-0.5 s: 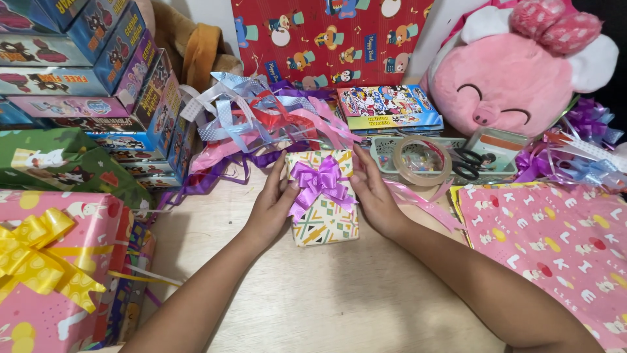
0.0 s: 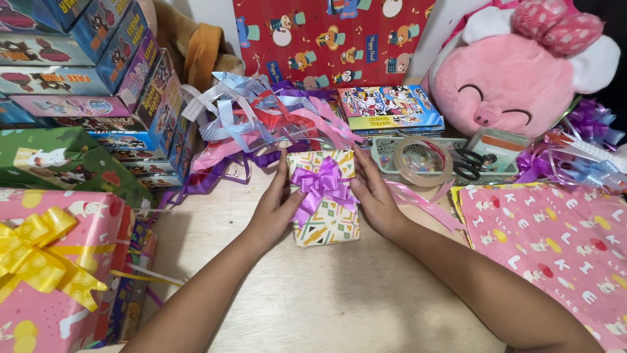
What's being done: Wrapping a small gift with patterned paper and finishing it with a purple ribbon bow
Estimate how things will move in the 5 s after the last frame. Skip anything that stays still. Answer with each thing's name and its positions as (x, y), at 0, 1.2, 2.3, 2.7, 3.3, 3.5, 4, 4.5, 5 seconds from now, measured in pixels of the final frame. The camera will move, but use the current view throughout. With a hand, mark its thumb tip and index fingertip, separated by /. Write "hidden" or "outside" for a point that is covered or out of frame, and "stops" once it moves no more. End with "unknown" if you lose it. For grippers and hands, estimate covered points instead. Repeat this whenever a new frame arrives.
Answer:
small patterned gift box with purple bow: (323, 197) (318, 205) (275, 254) (273, 250) (223, 239) (224, 233) (201, 234) (180, 235) (181, 231)
left hand: (307, 193)/(288, 148) (294, 189)/(286, 157) (291, 228)/(289, 179) (312, 310)/(321, 235) (285, 277)/(281, 214) (282, 275)/(258, 199) (231, 260)/(240, 219) (244, 247)/(232, 221) (239, 241)/(237, 219)
right hand: (355, 180)/(356, 145) (346, 201)/(351, 152) (327, 279)/(302, 212) (309, 271)/(301, 208) (309, 262)/(295, 223) (308, 262)/(295, 218) (256, 265)/(243, 219) (248, 266)/(224, 222) (253, 257)/(240, 223)

